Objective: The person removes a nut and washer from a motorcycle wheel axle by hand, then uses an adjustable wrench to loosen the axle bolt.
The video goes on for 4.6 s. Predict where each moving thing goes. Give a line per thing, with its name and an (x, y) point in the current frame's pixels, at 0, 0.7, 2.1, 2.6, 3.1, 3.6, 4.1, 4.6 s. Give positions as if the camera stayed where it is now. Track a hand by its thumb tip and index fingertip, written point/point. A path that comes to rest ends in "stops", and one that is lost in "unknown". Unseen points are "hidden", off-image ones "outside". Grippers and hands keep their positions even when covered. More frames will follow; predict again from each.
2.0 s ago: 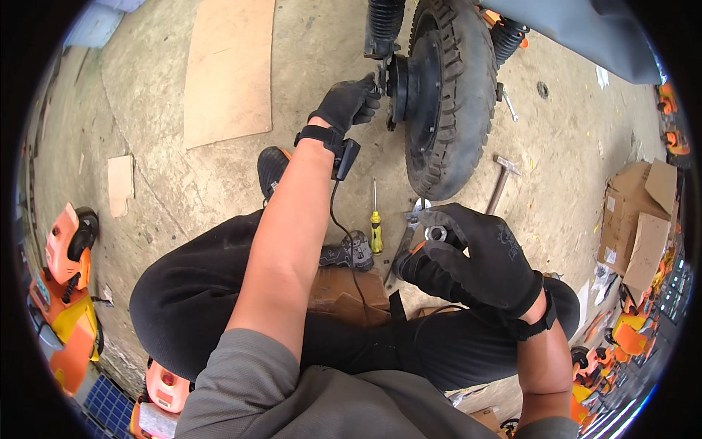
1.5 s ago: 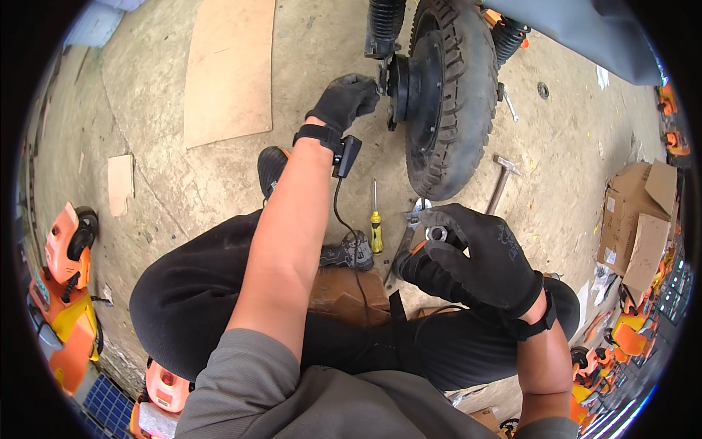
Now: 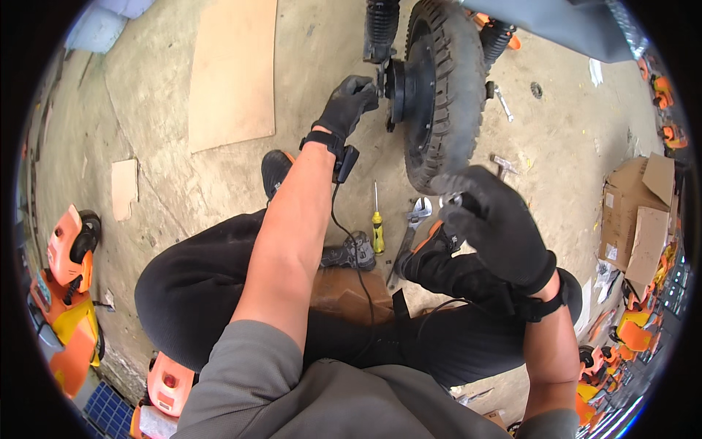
silver flanged axle nut: (455, 200) (671, 163) (473, 100) (477, 101) stops
black hub-motor wheel with knobby tire: (443, 97) (443, 97) hidden (451, 86) stops
left hand: (374, 84)/(374, 84) (411, 90)/(388, 94) unknown
right hand: (453, 214)/(447, 186) (675, 183)/(670, 144) (483, 101)/(475, 96) (485, 87)/(476, 114) (482, 95)/(476, 104) (483, 104)/(476, 94) (483, 93)/(471, 95) (488, 92)/(476, 94)

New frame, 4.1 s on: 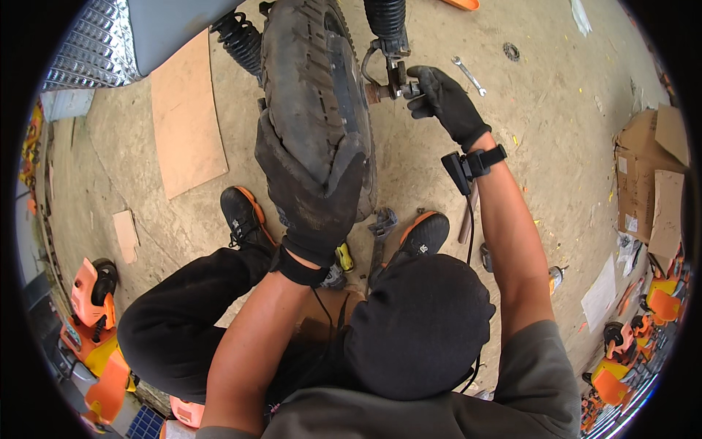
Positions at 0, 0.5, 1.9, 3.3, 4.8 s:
left hand: (348, 151)/(273, 114) (350, 150)/(275, 113) (268, 143)/(264, 132) (283, 106)/(293, 111) (289, 109)/(291, 107)
right hand: (417, 78)/(407, 84) (420, 76)/(408, 81) (429, 77)/(430, 102) (414, 87)/(412, 94) (424, 78)/(421, 92)

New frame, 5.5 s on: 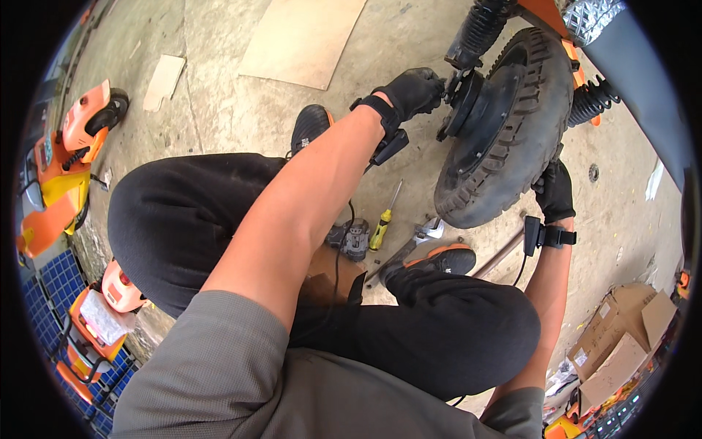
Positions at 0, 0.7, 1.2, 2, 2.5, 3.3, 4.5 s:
black hub-motor wheel with knobby tire: (508, 127) (508, 127) (520, 124) (503, 133) (482, 178) (510, 128) (506, 124)
left hand: (443, 86)/(443, 91) (394, 73)/(395, 75) (541, 164)/(555, 107) (523, 153)/(550, 102) (535, 147)/(552, 95) (528, 158)/(548, 105) (517, 151)/(529, 93)
right hand: (544, 159)/(537, 164) (539, 158)/(533, 155) (532, 154)/(532, 143) (533, 157)/(532, 139) (549, 144)/(530, 146) (535, 153)/(529, 146) (533, 148)/(528, 140)

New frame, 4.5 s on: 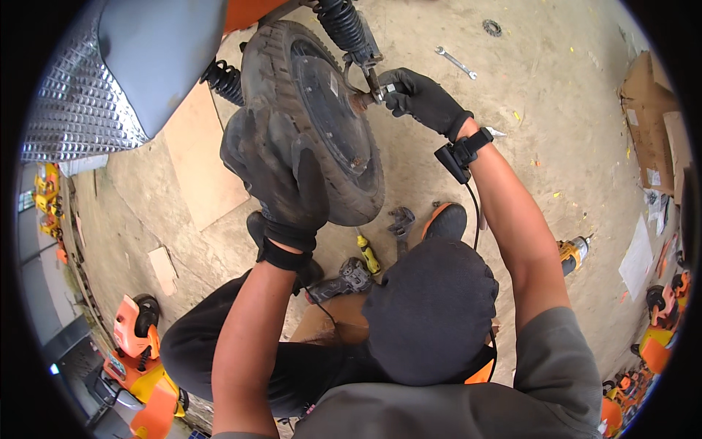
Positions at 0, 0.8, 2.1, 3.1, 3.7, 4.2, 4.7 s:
silver flanged axle nut: (387, 90) (379, 97) (399, 96) hidden hidden hidden (408, 80)
black hub-motor wheel with knobby tire: (315, 121) (307, 124) (317, 135) (329, 76) (330, 79) (335, 82) (326, 86)
left hand: (306, 147)/(261, 111) (306, 149)/(264, 114) (320, 151)/(275, 110) (328, 132)/(270, 99) (322, 125)/(268, 105) (322, 136)/(262, 107) (325, 135)/(259, 105)
right hand: (385, 90)/(378, 88) (385, 86)/(387, 101) (367, 93)/(361, 81) (404, 36)/(370, 58) (378, 80)/(369, 52) (376, 64)/(358, 64) (389, 49)/(369, 49)

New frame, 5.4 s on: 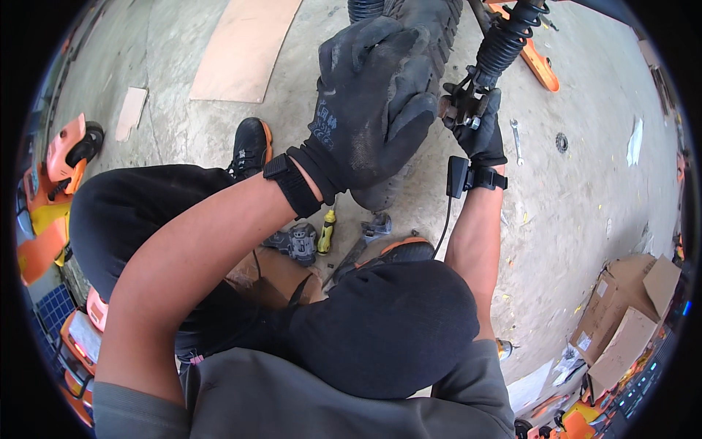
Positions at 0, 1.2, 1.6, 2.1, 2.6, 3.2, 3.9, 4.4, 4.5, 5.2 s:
silver flanged axle nut: (475, 123) (473, 123) (469, 121) (471, 123) hidden hidden (513, 139) (516, 145) (521, 147) (507, 137)
black hub-motor wheel with knobby tire: (415, 88) (410, 86) (405, 86) (411, 88) (413, 86) (403, 93) (447, 105) (440, 106) (443, 108) (444, 102)
left hand: (420, 111)/(416, 41) (423, 99)/(418, 28) (429, 107)/(417, 36) (429, 107)/(418, 32) (429, 113)/(422, 40) (416, 112)/(407, 42) (405, 93)/(397, 30) (397, 78)/(394, 23) (397, 79)/(399, 24) (403, 99)/(403, 35)
right hand: (485, 92)/(459, 79) (487, 98)/(461, 92) (485, 95)/(464, 86) (497, 99)/(470, 80) (464, 95)/(463, 76) (470, 97)/(455, 94) (468, 120)/(463, 104) (466, 119)/(463, 111) (467, 119)/(464, 109) (466, 114)/(458, 114)

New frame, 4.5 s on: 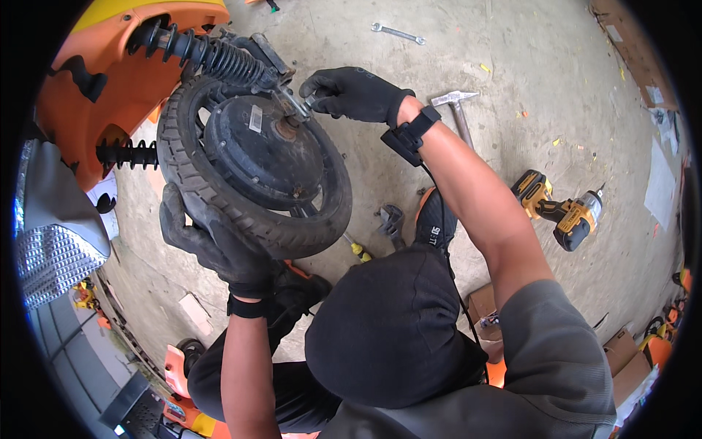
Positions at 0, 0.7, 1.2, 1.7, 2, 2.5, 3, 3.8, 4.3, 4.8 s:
black hub-motor wheel with knobby tire: (257, 161) (246, 166) (242, 169) (241, 170) (239, 171) (237, 172) (235, 175) (231, 178) (235, 180) (242, 222)
left hand: (208, 211)/(173, 189) (225, 210)/(182, 188) (224, 211)/(181, 189) (224, 211)/(182, 188) (222, 210)/(183, 187) (219, 210)/(188, 187) (224, 209)/(185, 188) (217, 208)/(184, 187) (223, 206)/(188, 188) (235, 192)/(173, 186)
right hand: (316, 101)/(308, 97) (313, 97)/(314, 103) (316, 99)/(317, 102) (315, 96)/(321, 105) (318, 98)/(318, 106) (315, 106)/(310, 105) (313, 102)/(307, 97) (310, 98)/(309, 100) (444, 140)/(458, 134) (463, 178)/(470, 165)

